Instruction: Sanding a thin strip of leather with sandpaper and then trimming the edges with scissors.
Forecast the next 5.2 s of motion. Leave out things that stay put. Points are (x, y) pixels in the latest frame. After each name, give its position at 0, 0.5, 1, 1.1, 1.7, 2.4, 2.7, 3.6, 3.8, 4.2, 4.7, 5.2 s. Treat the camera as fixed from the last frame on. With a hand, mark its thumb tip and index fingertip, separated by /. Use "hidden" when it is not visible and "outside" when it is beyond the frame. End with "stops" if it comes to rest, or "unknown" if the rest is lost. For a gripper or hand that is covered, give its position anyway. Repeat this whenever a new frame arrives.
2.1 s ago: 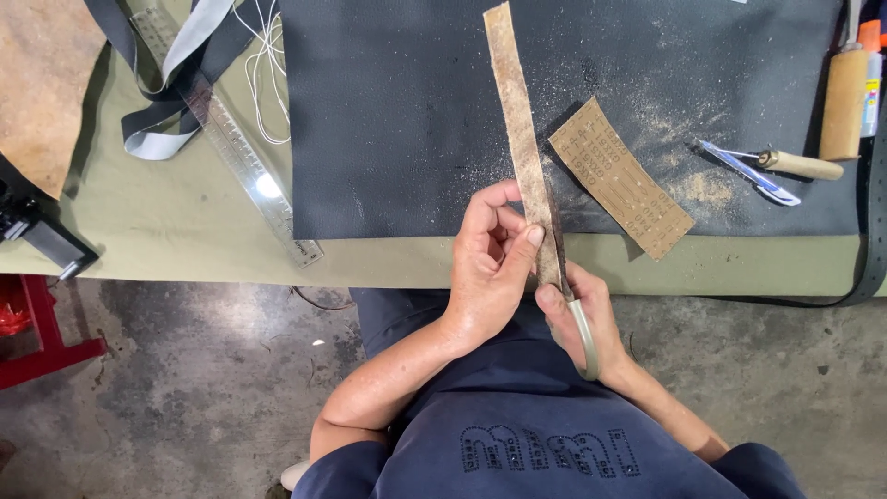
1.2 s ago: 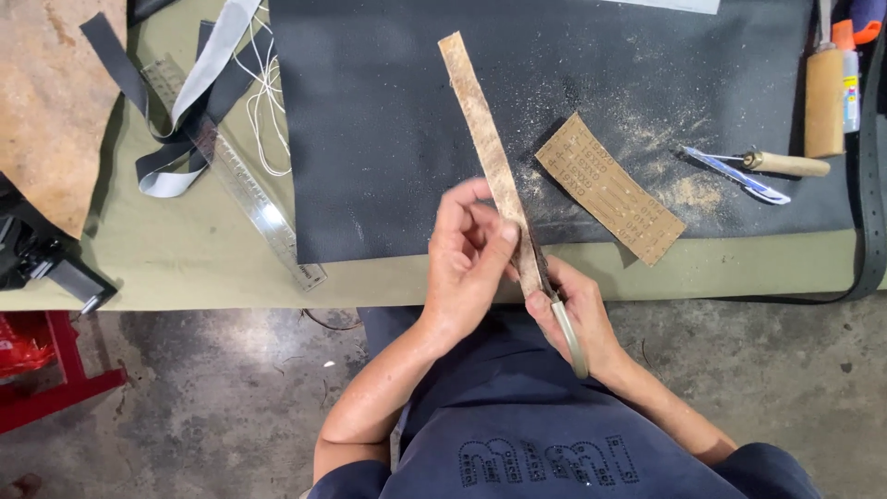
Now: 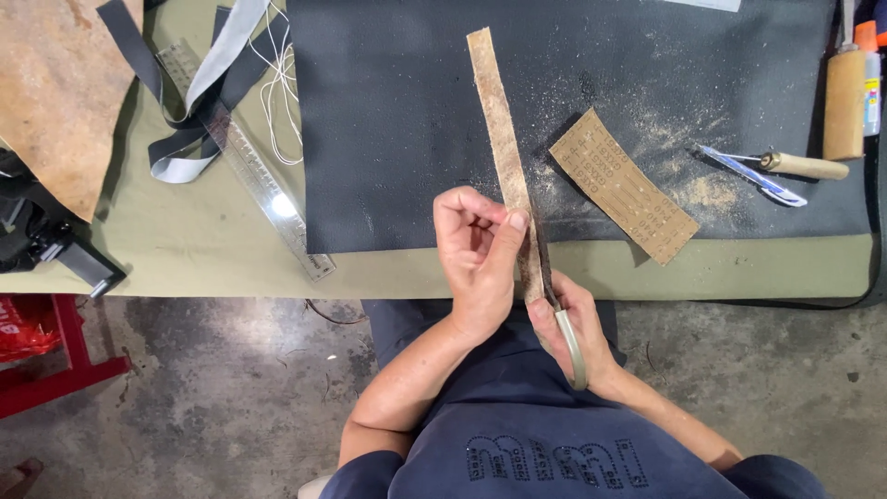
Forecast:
long thin tan leather strip: (517, 201) (520, 195) (515, 191) (499, 189) (439, 142) (445, 156) (445, 156) (445, 156) (445, 156) (463, 129) (479, 113) (492, 110)
large metal scissors: (554, 301) (547, 295) (563, 246) (565, 233) (619, 236) (614, 245) (592, 251) (602, 147) (609, 145) (612, 145) (606, 144) (611, 156)
left hand: (517, 211)/(482, 208) (521, 201)/(486, 220) (512, 191)/(475, 199) (492, 181)/(460, 189) (491, 130)/(485, 90) (601, 208)/(567, 133) (566, 188)/(546, 136) (376, 235)/(359, 223) (424, 123)/(370, 92) (436, 74)/(425, 46) (493, 127)/(492, 105) (501, 135)/(506, 121)
right hand: (529, 292)/(533, 312) (526, 292)/(518, 311) (535, 269)/(529, 281) (550, 266)/(535, 265) (672, 256)/(574, 267) (681, 267)/(567, 281) (655, 270)/(554, 286) (628, 151)/(560, 179) (620, 158)/(561, 178) (604, 168)/(566, 185) (608, 163)/(555, 178) (626, 166)/(562, 182)

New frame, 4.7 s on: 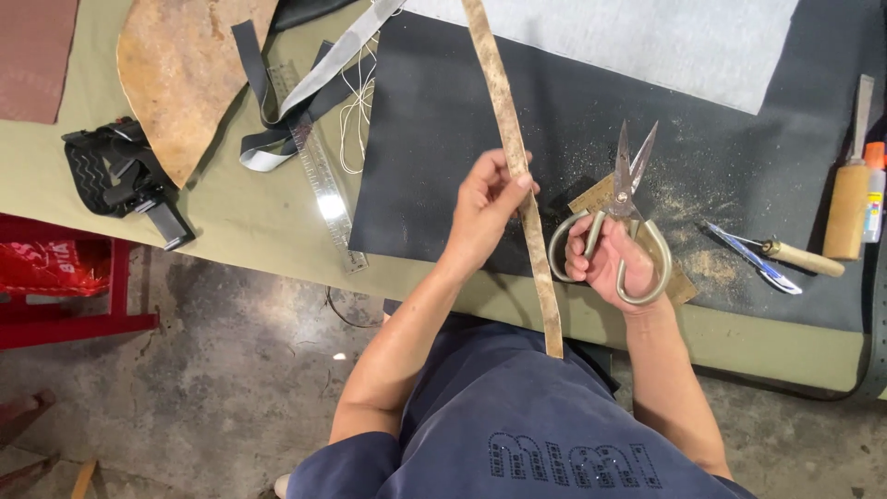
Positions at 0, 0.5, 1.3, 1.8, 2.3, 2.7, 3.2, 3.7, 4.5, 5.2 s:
long thin tan leather strip: (517, 164) (527, 163) (546, 180) (552, 185) (557, 191) stops
large metal scissors: (621, 208) (624, 219) (567, 276) (569, 290) (573, 298) (574, 303) (577, 303) (577, 306) (577, 315) (576, 315)
left hand: (526, 176)/(528, 159) (530, 184)/(536, 174) (540, 202)/(540, 199) (546, 215)/(541, 197) (551, 230)/(545, 211) (552, 235)/(545, 214) (553, 241)/(546, 221) (556, 243)/(546, 222) (554, 255)/(545, 232) (551, 239)/(533, 193)
right hand: (620, 224)/(573, 229) (635, 229)/(579, 233) (565, 286)/(535, 249) (552, 296)/(530, 277) (554, 297)/(527, 273) (557, 303)/(532, 292) (562, 298)/(546, 311) (557, 297)/(554, 319) (550, 308)/(534, 308) (553, 306)/(548, 331)

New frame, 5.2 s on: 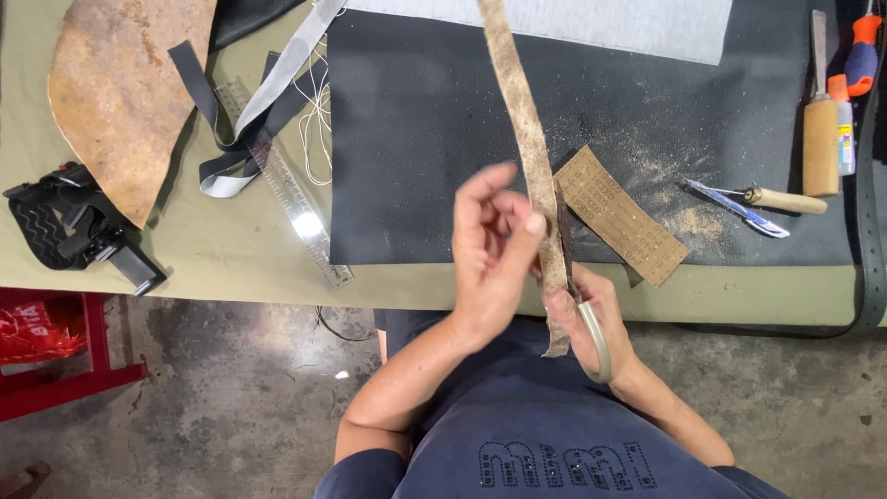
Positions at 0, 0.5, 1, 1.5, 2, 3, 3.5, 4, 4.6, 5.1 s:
long thin tan leather strip: (538, 173) (527, 179) (528, 180) (531, 175) (520, 178) (520, 186) (514, 183) stops
large metal scissors: (574, 291) (569, 298) (568, 300) (575, 292) (569, 309) (564, 307) (560, 307) (558, 293) stops
left hand: (537, 217)/(511, 171) (528, 218)/(499, 201) (525, 212)/(493, 188) (524, 196)/(531, 227) (513, 222)/(525, 248) (511, 222)/(521, 252) (507, 225)/(522, 252) (508, 215)/(519, 244) (512, 221)/(520, 248) (515, 227)/(524, 249)
right hand: (550, 286)/(548, 312) (554, 307)/(540, 315) (551, 296)/(548, 310) (574, 328)/(525, 236) (552, 316)/(534, 316) (544, 312)/(518, 295) (534, 307)/(532, 319) (535, 284)/(531, 305) (536, 284)/(526, 298) (534, 287)/(531, 317)

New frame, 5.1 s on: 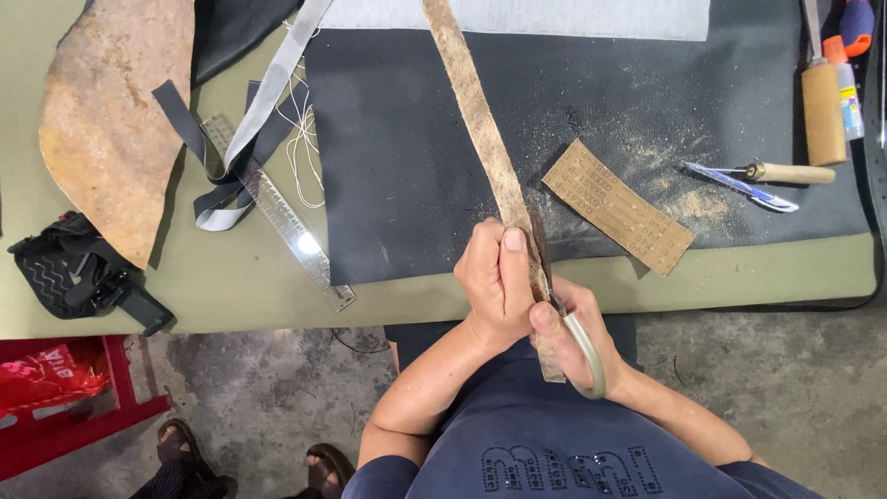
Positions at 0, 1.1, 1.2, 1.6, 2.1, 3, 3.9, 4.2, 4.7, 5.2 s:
long thin tan leather strip: (504, 189) (508, 189) (503, 187) (502, 187) (484, 195) (489, 202) (468, 188) (480, 159) stops
large metal scissors: (554, 301) (550, 298) (549, 298) (549, 293) (539, 303) (545, 297) (578, 230) (565, 229) (565, 252) (619, 207)
left hand: (506, 239)/(518, 259) (510, 245)/(516, 267) (506, 247)/(513, 269) (492, 215)/(501, 251) (489, 235)/(497, 263) (522, 260)/(515, 284) (450, 112)/(418, 80) (570, 194)/(570, 168) (481, 179)/(474, 165) (526, 205)/(535, 189)
right hand: (533, 297)/(534, 326) (532, 289)/(532, 324) (531, 288)/(528, 320) (526, 283)/(525, 307) (521, 312)/(522, 336) (534, 302)/(521, 291) (643, 232)/(541, 286) (639, 231)/(530, 282) (627, 247)/(542, 290) (661, 216)/(581, 247)

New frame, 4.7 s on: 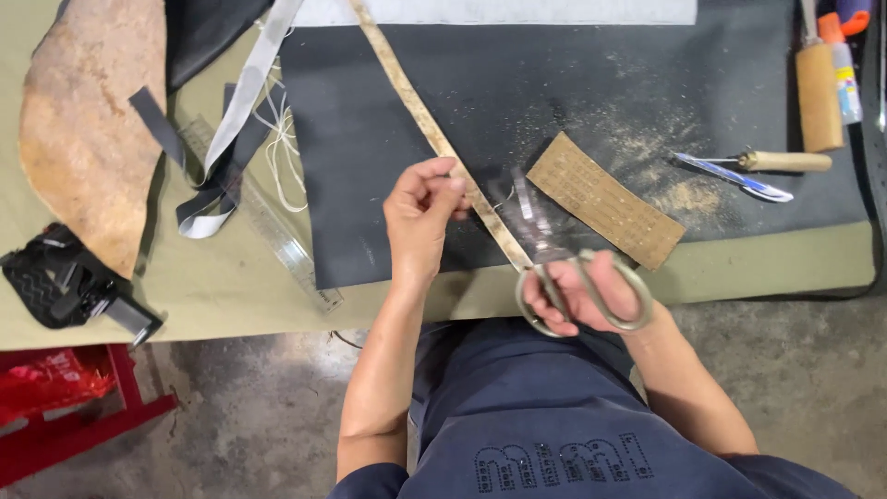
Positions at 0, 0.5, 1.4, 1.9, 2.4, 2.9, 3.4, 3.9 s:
long thin tan leather strip: (441, 146) (441, 146) (441, 146) (460, 178) (443, 169) (456, 177) (469, 178) (452, 181)
large metal scissors: (547, 252) (602, 204) (604, 203) (600, 220) (609, 231) (612, 235) (564, 273) (546, 290)
left hand: (459, 180)/(452, 166) (510, 203)/(518, 187) (486, 222)/(449, 177) (488, 190)/(465, 154) (472, 188)/(440, 150) (505, 238)/(505, 200) (502, 218)/(506, 225) (478, 206)/(478, 230)
right hand: (608, 247)/(525, 291) (644, 213)/(565, 246) (621, 220)/(567, 242) (576, 254)/(554, 256) (560, 262)/(560, 248) (558, 273)/(552, 252) (574, 290)/(548, 303) (550, 322)/(537, 327)

